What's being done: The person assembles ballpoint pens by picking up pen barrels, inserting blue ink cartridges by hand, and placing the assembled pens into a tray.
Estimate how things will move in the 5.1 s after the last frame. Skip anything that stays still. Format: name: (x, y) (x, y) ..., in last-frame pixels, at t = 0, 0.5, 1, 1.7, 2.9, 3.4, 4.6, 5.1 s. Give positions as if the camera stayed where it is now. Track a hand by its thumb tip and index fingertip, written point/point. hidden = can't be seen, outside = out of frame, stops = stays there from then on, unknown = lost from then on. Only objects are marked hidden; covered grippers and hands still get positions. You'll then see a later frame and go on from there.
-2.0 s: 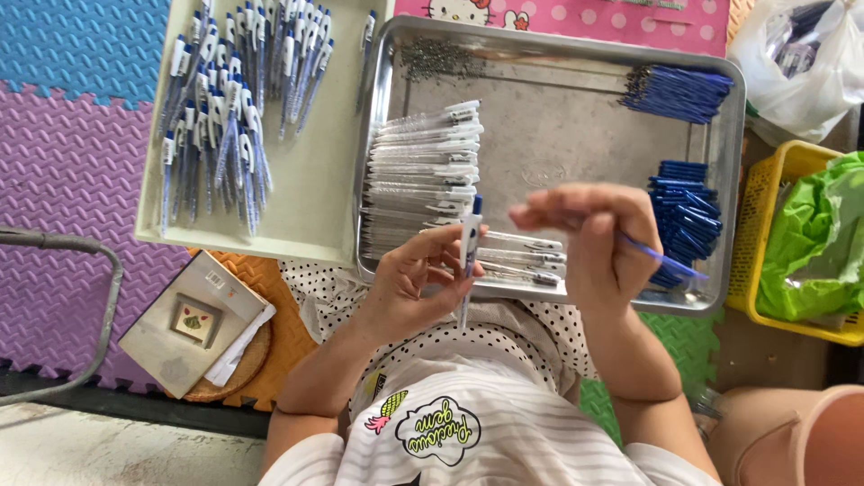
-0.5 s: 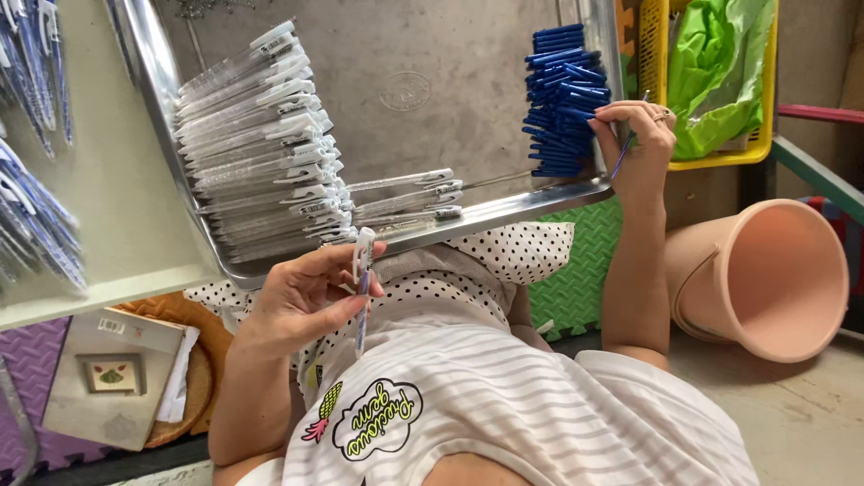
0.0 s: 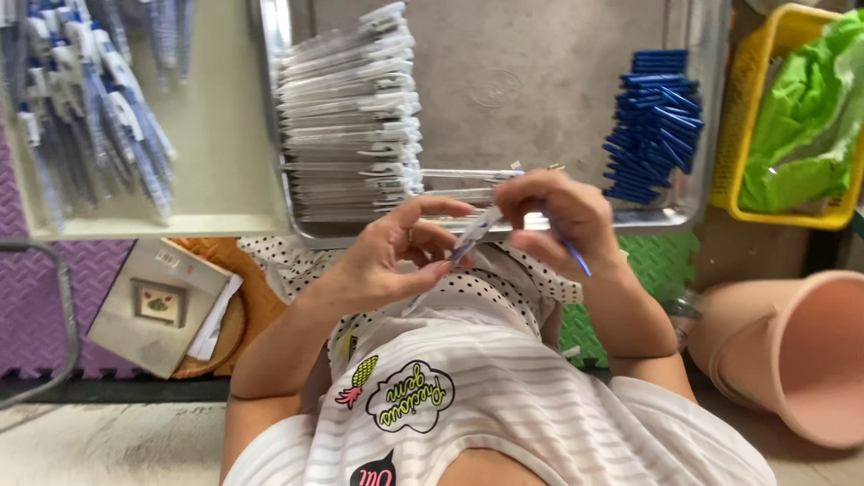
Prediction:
blue ink refill: (566, 243) (516, 183) (537, 170) (550, 172) outside (525, 164) (499, 191) (631, 167)
clear pen barrel with white clip: (455, 257) (386, 125) (338, 56) (443, 133) (431, 47) (475, 138) (444, 164) (460, 166)
blue ink refill: hidden (465, 157) (487, 138) (502, 146) outside hidden hidden hidden
left hand: (451, 272)/(470, 205) (395, 127)/(407, 112) (323, 26)/(358, 32) (479, 137)/(473, 137) (414, 39)/(394, 22) (380, 136)/(356, 91) (193, 26)/(160, 12) (203, 56)/(173, 41)
right hand: (507, 242)/(502, 195) (481, 160)/(469, 152) (516, 152)/(506, 144) (516, 151)/(508, 143) outside (486, 141)/(481, 135) (465, 195)/(456, 151) (635, 158)/(592, 156)

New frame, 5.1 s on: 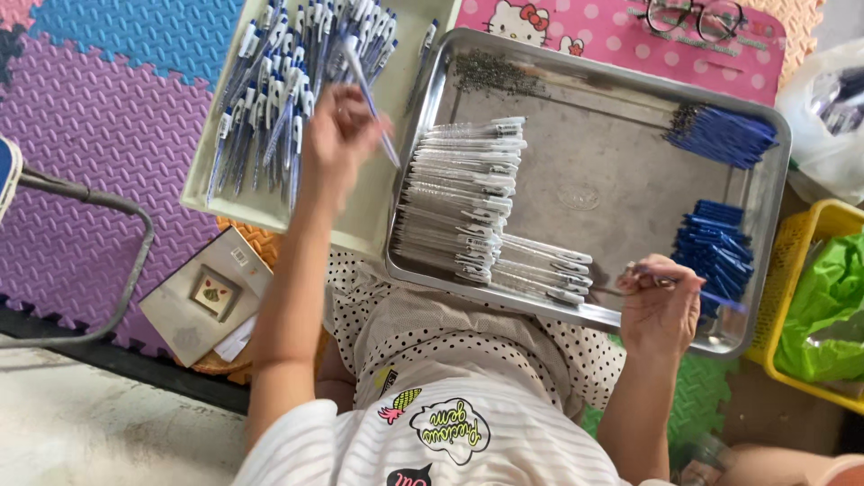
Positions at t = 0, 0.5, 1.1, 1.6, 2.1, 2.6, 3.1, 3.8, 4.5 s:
blue ink refill: (691, 288) (633, 327) (592, 368) (583, 380) (566, 382) (609, 332) (598, 275) (789, 305) (776, 339)
clear pen barrel with white clip: (370, 101) (487, 297) (523, 329) (517, 321) (513, 314) (511, 299) (533, 330) (508, 327) (522, 326)
blue pen plunger: (347, 38) (478, 238) (515, 282) (505, 293) (501, 299) (518, 246) (560, 289) (749, 271) hidden
left hand: (386, 118)/(370, 104) (494, 325)/(506, 251) (522, 345)/(544, 286) (517, 337)/(535, 284) (515, 323)/(531, 285) (513, 317)/(518, 263) (528, 348)/(549, 310) (502, 345)/(522, 299) (520, 337)/(535, 293)
right hand: (696, 281)/(657, 270) (580, 329)/(599, 325) (532, 336)/(561, 352) (526, 330)/(549, 349) (528, 322)/(531, 348) (576, 308)/(565, 318) (554, 282)/(553, 283) (764, 289)/(787, 261) (755, 319)/(746, 304)

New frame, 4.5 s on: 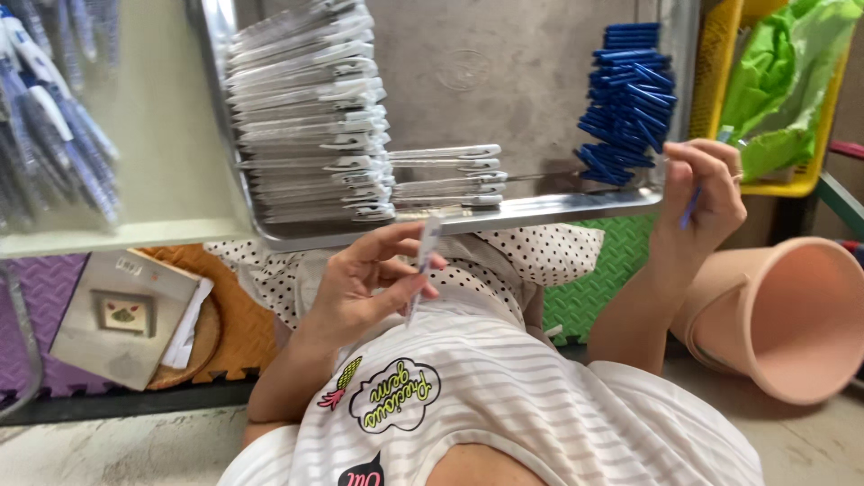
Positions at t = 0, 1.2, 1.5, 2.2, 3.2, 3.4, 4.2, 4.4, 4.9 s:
blue ink refill: (702, 182) (517, 192) (528, 194) outside (508, 99) (485, 128) (616, 161) (613, 178) (602, 173)
clear pen barrel with white clip: (423, 267) (251, 142) (394, 197) outside (439, 98) (434, 136) (443, 135) stops
blue ink refill: hidden (463, 173) (463, 181) outside hidden hidden hidden hidden hidden
left hand: (424, 280)/(427, 223) (213, 128)/(262, 111) (423, 193)/(427, 182) outside (305, 131)/(214, 41) (87, 213)/outside (27, 258)/outside (21, 247)/outside (79, 144)/(22, 119)
right hand: (678, 167)/(668, 148) (490, 181)/(483, 168) (483, 185)/(485, 171) outside (465, 103)/(461, 96) (456, 137)/(448, 130) (571, 179)/(574, 159) (579, 179)/(579, 174) (575, 178)/(567, 173)

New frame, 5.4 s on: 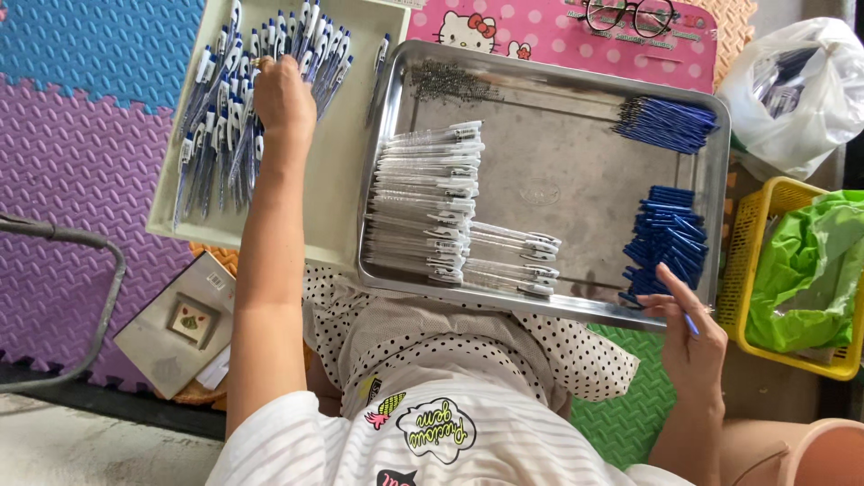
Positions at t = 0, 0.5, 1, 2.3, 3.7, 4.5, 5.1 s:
blue ink refill: (686, 317) (719, 310) (643, 277) (565, 355) (558, 327) (610, 231) (608, 298)
clear pen barrel with white clip: hidden (299, 80) (489, 260) (481, 294) (477, 277) (503, 316) (492, 291)
blue pen plunger: hidden hidden (486, 218) (469, 279) (475, 232) (541, 260) (540, 282)
left hand: (303, 83)/(292, 71) (300, 88)/(292, 76) (496, 279)/(500, 238) (493, 308)/(486, 279) (488, 295)/(482, 262) (508, 323)/(524, 298) (492, 310)/(503, 281)
right hand: (673, 302)/(661, 272) (690, 301)/(685, 289) (583, 287)/(602, 278) (506, 292)/(512, 301) (507, 297)/(504, 289) (544, 244)/(535, 252) (572, 278)/(564, 283)

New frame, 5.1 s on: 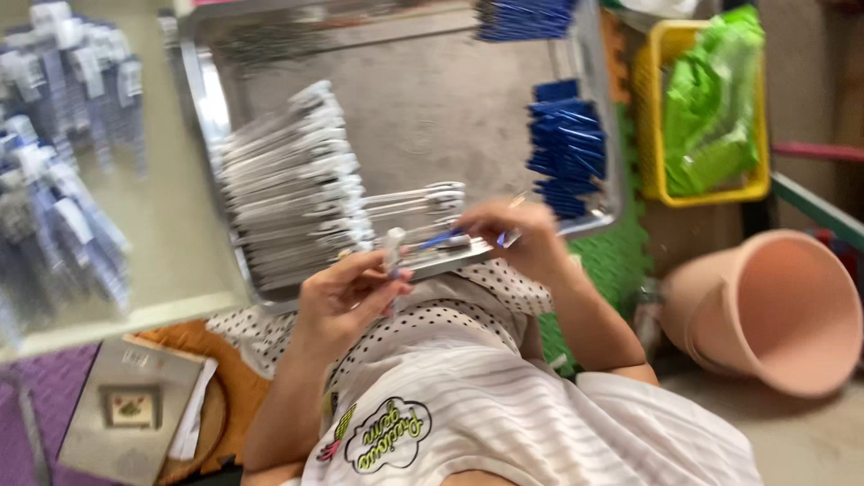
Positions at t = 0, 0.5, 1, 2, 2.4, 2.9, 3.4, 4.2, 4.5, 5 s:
blue ink refill: (510, 229) (631, 149) (512, 196) (516, 180) (487, 201) outside outside (452, 171) (457, 220) (520, 223)
clear pen barrel with white clip: (393, 270) (397, 272) (413, 256) (316, 181) (371, 199) (287, 41) (264, 32) (414, 178) (404, 199) (404, 199)
blue pen plunger: (439, 239) (611, 132) hidden hidden hidden hidden hidden hidden hidden hidden
blue ink refill: hidden hidden hidden (450, 184) (455, 192) outside outside hidden hidden hidden
left hand: (400, 290)/(400, 254) (401, 283)/(403, 248) (398, 270)/(408, 238) (334, 158)/(352, 170) (403, 193)/(403, 199) (322, 41)/(316, 32) outside (99, 231)/(21, 226) outside (116, 165)/(108, 154)
right hand: (469, 223)/(464, 231) (603, 137)/(606, 125) (455, 214)/(450, 201) (464, 190)/(464, 181) (450, 196)/(444, 185) outside (541, 2)/outside (440, 177)/(429, 169) (449, 223)/(430, 213) (526, 214)/(479, 231)

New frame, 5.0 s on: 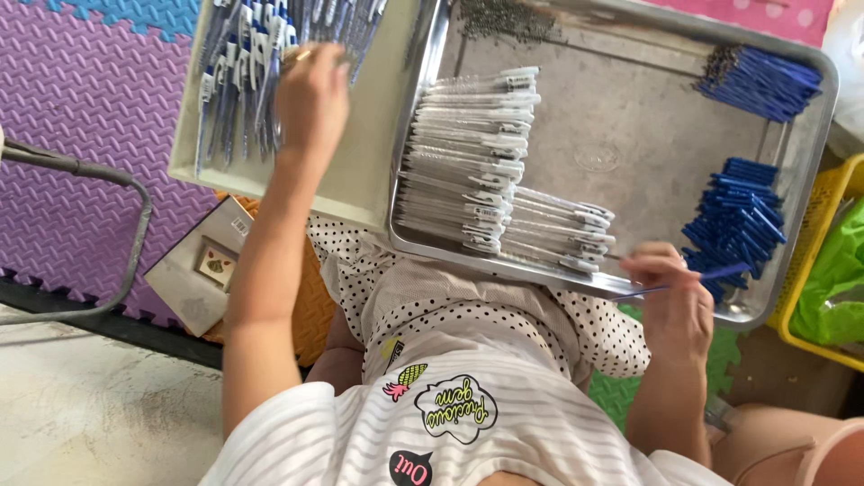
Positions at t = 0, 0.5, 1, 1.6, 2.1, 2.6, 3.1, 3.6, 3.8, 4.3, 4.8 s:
blue ink refill: (682, 281) (675, 287) (637, 354) (594, 364) (572, 365) (675, 257) (698, 234) (654, 314) (795, 281) (740, 297) (614, 268)
clear pen barrel with white clip: hidden (353, 14) (514, 264) (516, 274) (503, 254) (530, 257) (550, 284) (541, 279) (517, 273) (560, 269) (539, 231)
blue pen plunger: hidden hidden (525, 222) (514, 254) (499, 226) (549, 226) (610, 249) (582, 273) (749, 240) hidden hidden
left hand: (339, 65)/(341, 53) (351, 39)/outside (526, 288)/(513, 236) (527, 289)/(512, 252) (518, 266)/(493, 236) (531, 278)/(536, 248) (553, 307)/(562, 271) (545, 296)/(552, 256) (519, 287)/(523, 250) (562, 290)/(572, 255) (547, 239)/(555, 222)
right hand: (696, 275)/(628, 268) (648, 289)/(653, 282) (542, 305)/(575, 323) (524, 294)/(543, 313) (519, 288)/(523, 302) (683, 253)/(643, 201) (639, 218)/(625, 209) (597, 272)/(595, 270) (763, 249)/(765, 244) (695, 252)/(696, 241) (583, 238)/(569, 227)

